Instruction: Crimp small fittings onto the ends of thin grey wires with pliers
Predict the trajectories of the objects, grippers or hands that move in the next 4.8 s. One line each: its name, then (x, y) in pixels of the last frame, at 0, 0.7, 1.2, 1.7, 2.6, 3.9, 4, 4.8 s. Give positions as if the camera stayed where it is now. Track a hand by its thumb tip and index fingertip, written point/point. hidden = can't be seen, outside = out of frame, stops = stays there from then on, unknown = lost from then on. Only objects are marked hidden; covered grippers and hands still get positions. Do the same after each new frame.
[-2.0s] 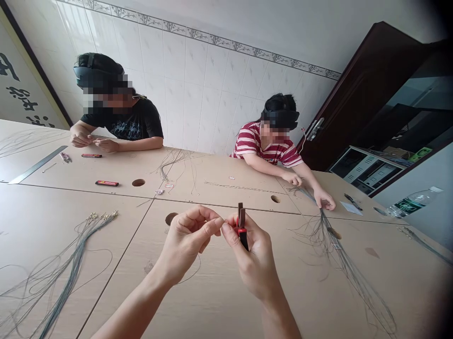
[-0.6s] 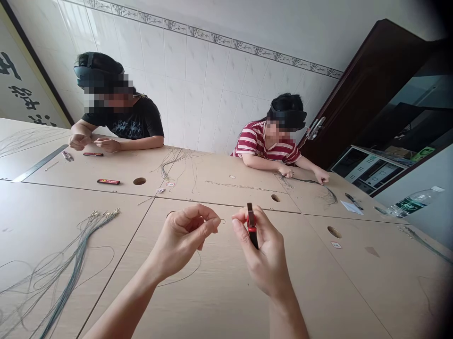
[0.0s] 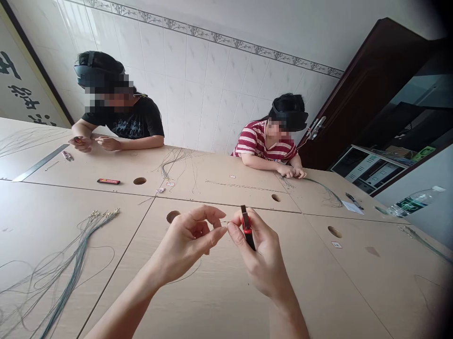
left hand: (225, 228)/(224, 222) (222, 222)/(223, 227) (222, 220)/(221, 229) (220, 223)/(220, 231) (221, 223)/(220, 233) (221, 224)/(220, 233) (221, 223)/(221, 231) (215, 223)/(217, 232)

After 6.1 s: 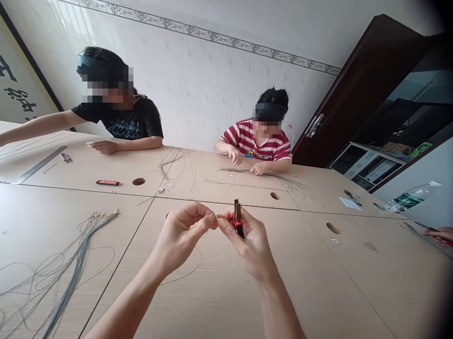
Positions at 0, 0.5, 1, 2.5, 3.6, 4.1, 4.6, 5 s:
red and black pliers: (239, 221) (238, 223) (238, 226) (241, 225) (240, 223) (244, 219) (249, 217) (255, 217)
left hand: (214, 215)/(214, 225) (212, 213)/(212, 224) (215, 215)/(213, 225) (219, 218)/(218, 228) (217, 214)/(218, 226) (216, 210)/(223, 214) (227, 220)/(225, 236) (227, 231)/(221, 247)
right hand: (219, 219)/(221, 226) (220, 220)/(222, 228) (222, 220)/(225, 231) (224, 222)/(229, 235) (223, 220)/(226, 232) (227, 215)/(230, 229) (235, 210)/(235, 221) (246, 208)/(244, 215)

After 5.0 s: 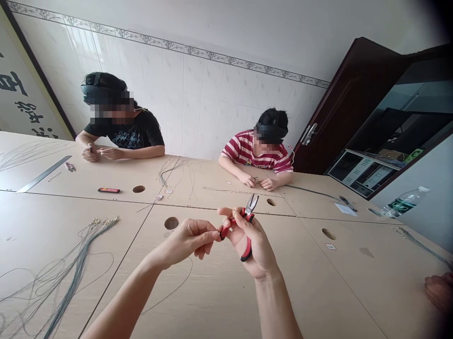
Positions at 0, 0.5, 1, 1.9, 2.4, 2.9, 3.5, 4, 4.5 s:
red and black pliers: (245, 220) (249, 223) (242, 222) (232, 213) (247, 213) (229, 218) (212, 229) (229, 223) (221, 232)
single thin grey wire: (192, 266) (194, 269) (193, 254) (192, 232) hidden hidden (183, 245) stops
left hand: (220, 234)/(216, 249) (212, 219)/(230, 242) unknown
right hand: (237, 212)/(235, 218) (243, 212)/(245, 219) (239, 212)/(240, 219) (225, 206)/(227, 214) (244, 201)/(247, 207) (225, 209)/(228, 213) (197, 226)/(200, 236) (214, 219)/(215, 229) (205, 228)/(206, 237)

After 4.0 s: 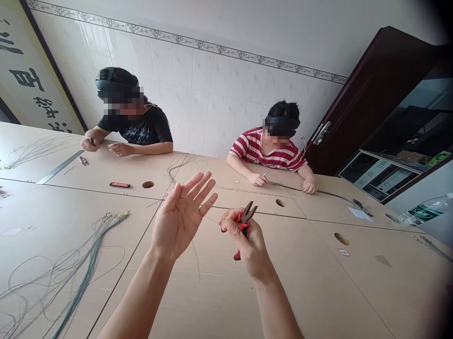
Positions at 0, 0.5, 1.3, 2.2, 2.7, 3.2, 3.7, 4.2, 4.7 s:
red and black pliers: (243, 224) (237, 233) (227, 234) (245, 227) (247, 226) stops
single thin grey wire: (194, 243) (195, 242) (194, 240) (200, 242) (206, 254) (207, 256) (207, 256) (202, 259) (203, 258)
left hand: (180, 182)/(203, 176) (178, 182)/(197, 169) (179, 184)/(203, 174) (207, 194)/(224, 207) (220, 206)/(221, 225) (218, 215)/(219, 228) (221, 216)/(218, 230) (221, 216)/(221, 230) (227, 218)/(225, 225)
right hand: (228, 219)/(228, 229) (219, 228)/(220, 238) (212, 230)/(214, 240) (230, 222)/(230, 233) (233, 218)/(233, 227) (233, 218)/(234, 227) (232, 219)/(234, 229) stops

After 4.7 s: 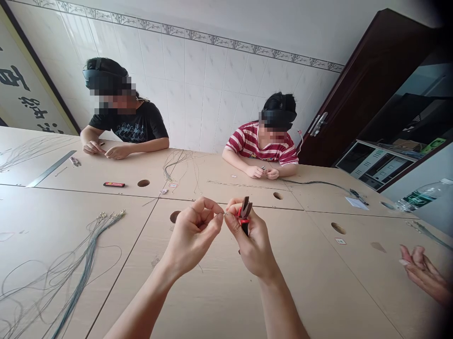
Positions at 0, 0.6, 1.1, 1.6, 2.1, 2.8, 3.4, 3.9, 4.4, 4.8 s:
single thin grey wire: (197, 256) (196, 256) (192, 258) (192, 261) (191, 261) (192, 260) (191, 260) (192, 255) (188, 259) (193, 250)
left hand: (220, 214)/(219, 221) (213, 209)/(213, 213) (213, 218)/(212, 220) (212, 216)/(212, 226) (212, 216)/(211, 228) (216, 214)/(216, 225) (218, 213)/(215, 224) (211, 206)/(208, 217) (215, 210)/(219, 217) (219, 217)/(220, 225)
right hand: (228, 213)/(231, 224) (229, 213)/(231, 223) (229, 214)/(230, 223) (226, 216)/(229, 226) (225, 216)/(227, 228) (227, 215)/(230, 226) (227, 214)/(230, 225) (227, 214)/(226, 213) (229, 213)/(230, 223) (229, 212)/(232, 225)

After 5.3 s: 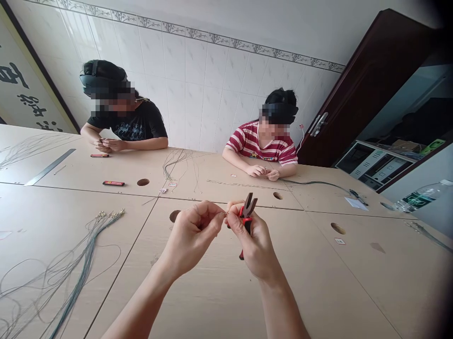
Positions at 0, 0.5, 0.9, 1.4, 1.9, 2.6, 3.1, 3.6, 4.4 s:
red and black pliers: (246, 218) (248, 217) (248, 217) (244, 219) (242, 219) (244, 216) (243, 218) (240, 219) (237, 222)
left hand: (221, 215)/(222, 226) (213, 211)/(212, 213) (211, 216)/(216, 225) (215, 216)/(215, 225) (215, 215)/(214, 226) (218, 216)/(221, 223) (219, 213)/(220, 222) (219, 211)/(214, 223) (214, 209)/(211, 221)
right hand: (232, 211)/(234, 226) (233, 213)/(235, 228) (232, 213)/(236, 226) (228, 214)/(232, 227) (226, 215)/(230, 227) (229, 212)/(234, 225) (229, 213)/(232, 224) (228, 215)/(230, 224) (226, 216)/(224, 218)

